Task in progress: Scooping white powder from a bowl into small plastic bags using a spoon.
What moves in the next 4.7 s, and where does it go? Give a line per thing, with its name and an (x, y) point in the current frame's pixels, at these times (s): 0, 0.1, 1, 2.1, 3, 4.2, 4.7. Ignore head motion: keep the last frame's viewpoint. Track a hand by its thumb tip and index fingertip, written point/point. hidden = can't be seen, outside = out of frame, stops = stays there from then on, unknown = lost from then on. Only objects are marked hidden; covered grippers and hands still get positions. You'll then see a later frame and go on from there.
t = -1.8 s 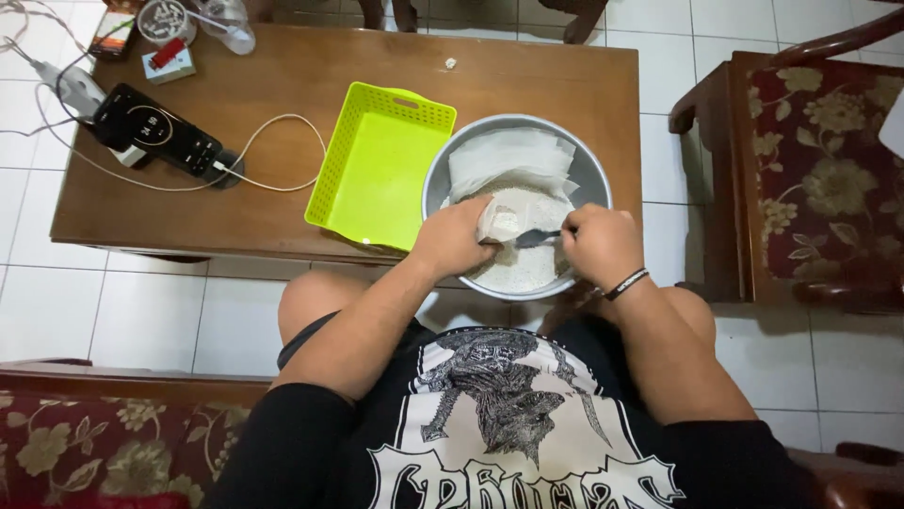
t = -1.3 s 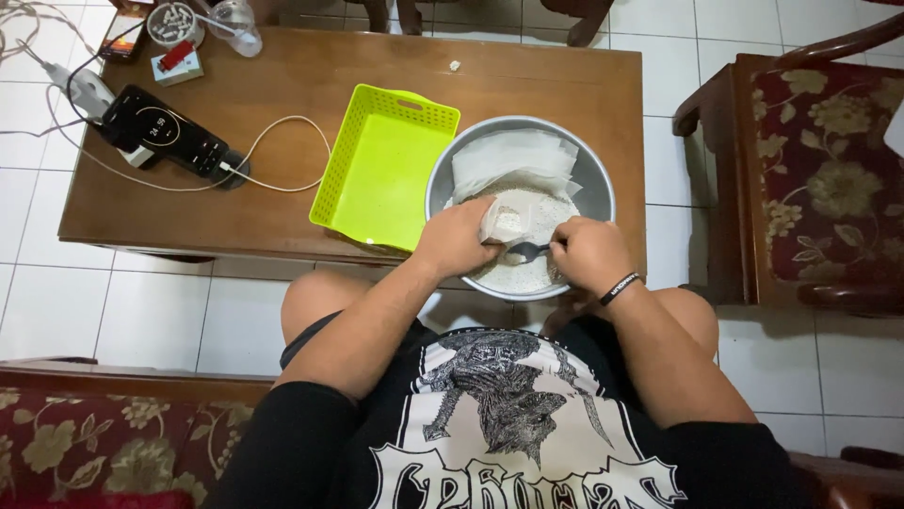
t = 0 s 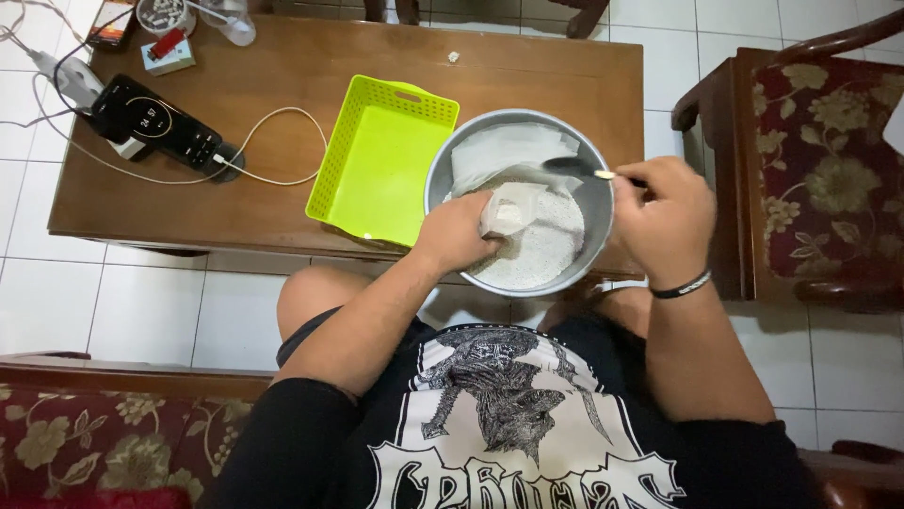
black plastic spoon: (590, 171) (609, 171) (548, 244) (549, 195) (537, 259) (608, 170) (522, 257)
right hand: (615, 183)/(615, 176) (633, 183)/(635, 177) (564, 240)/(565, 240) (571, 200)/(571, 199) (552, 251)/(556, 252) (631, 180)/(631, 174) (537, 249)/(537, 249)

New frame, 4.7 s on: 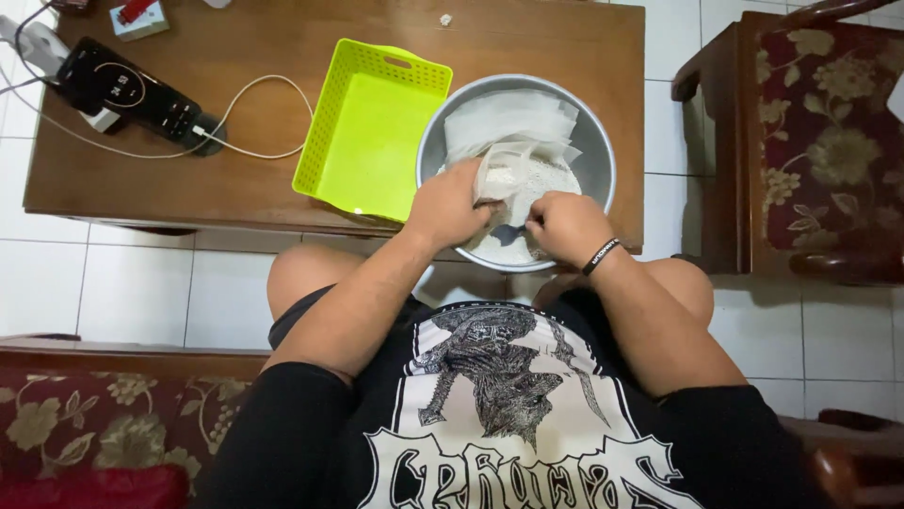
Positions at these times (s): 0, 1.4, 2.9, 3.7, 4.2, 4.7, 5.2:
black plastic spoon: (518, 230) (581, 157) (575, 208) (559, 156) (593, 174) (535, 236) (595, 187)
left hand: (496, 206)/(484, 165) (505, 225)/(492, 179) stops
right hand: (533, 223)/(533, 222) (607, 156)/(607, 151) (596, 200)/(598, 203) (587, 153)/(585, 148) (616, 174)/(622, 172) (551, 224)/(554, 227) (616, 175)/(616, 182)

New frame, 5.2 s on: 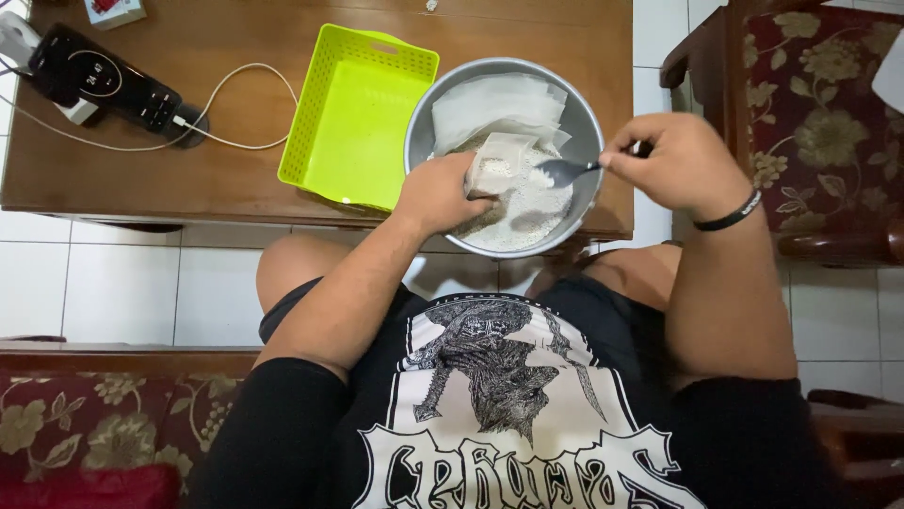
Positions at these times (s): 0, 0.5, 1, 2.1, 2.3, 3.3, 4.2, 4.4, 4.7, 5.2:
black plastic spoon: (585, 168) (552, 131) (517, 163) (575, 139) (542, 167) (550, 206) (544, 133) (586, 145) (534, 213) (527, 215)
right hand: (605, 155)/(605, 162) (573, 131)/(574, 130) (548, 151)/(549, 165) (596, 142)/(602, 138) (549, 169)/(553, 164) (567, 196)/(567, 196) (567, 136)/(567, 134) (608, 147)/(610, 146) (551, 206)/(555, 203) (544, 208)/(546, 207)

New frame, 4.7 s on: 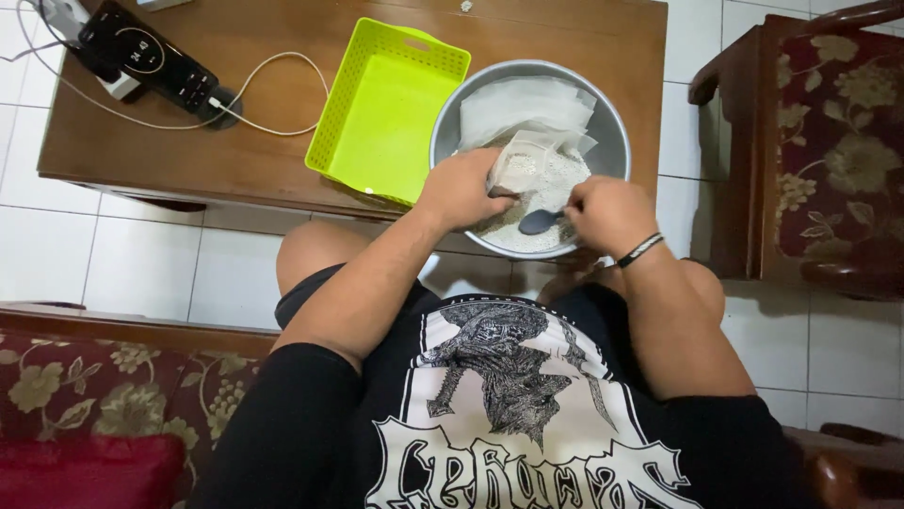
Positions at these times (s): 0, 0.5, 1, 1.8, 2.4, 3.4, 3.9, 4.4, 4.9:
black plastic spoon: (554, 216) (546, 218) (623, 166) (555, 146) (551, 146) (544, 226) (552, 213) (582, 203) (600, 188)
right hand: (571, 210)/(575, 208) (563, 211)/(566, 211) (649, 158)/(650, 166) (584, 136)/(581, 146) (589, 142)/(578, 154) (560, 216)/(562, 216) (573, 204)/(573, 203) (604, 197)/(605, 198) (627, 177)/(629, 194)

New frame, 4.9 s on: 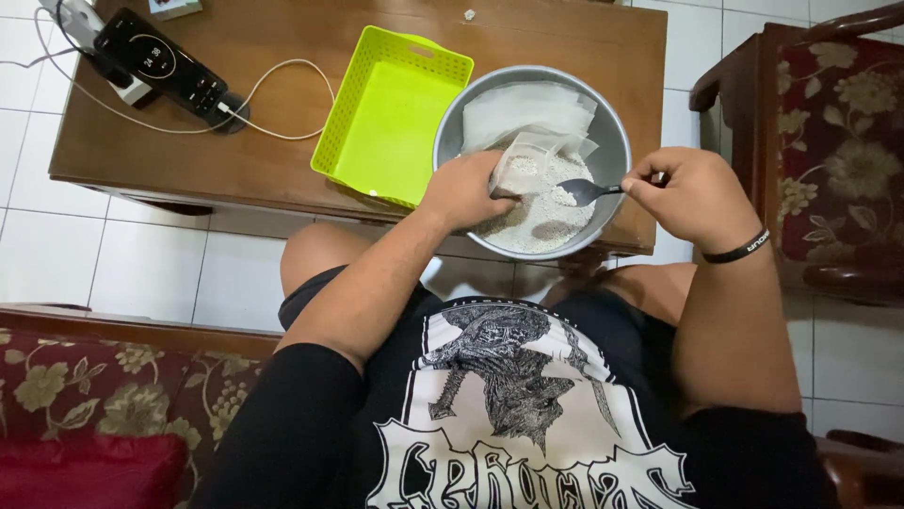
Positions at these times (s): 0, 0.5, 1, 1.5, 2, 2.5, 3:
black plastic spoon: (602, 189) (600, 189) (627, 165) (595, 131) (580, 133) (552, 206) (544, 211)
right hand: (628, 179)/(631, 195) (627, 178)/(627, 192) (661, 154)/(659, 165) (624, 121)/(624, 125) (611, 137)/(613, 136) (571, 202)/(574, 201) (561, 206)/(565, 207)

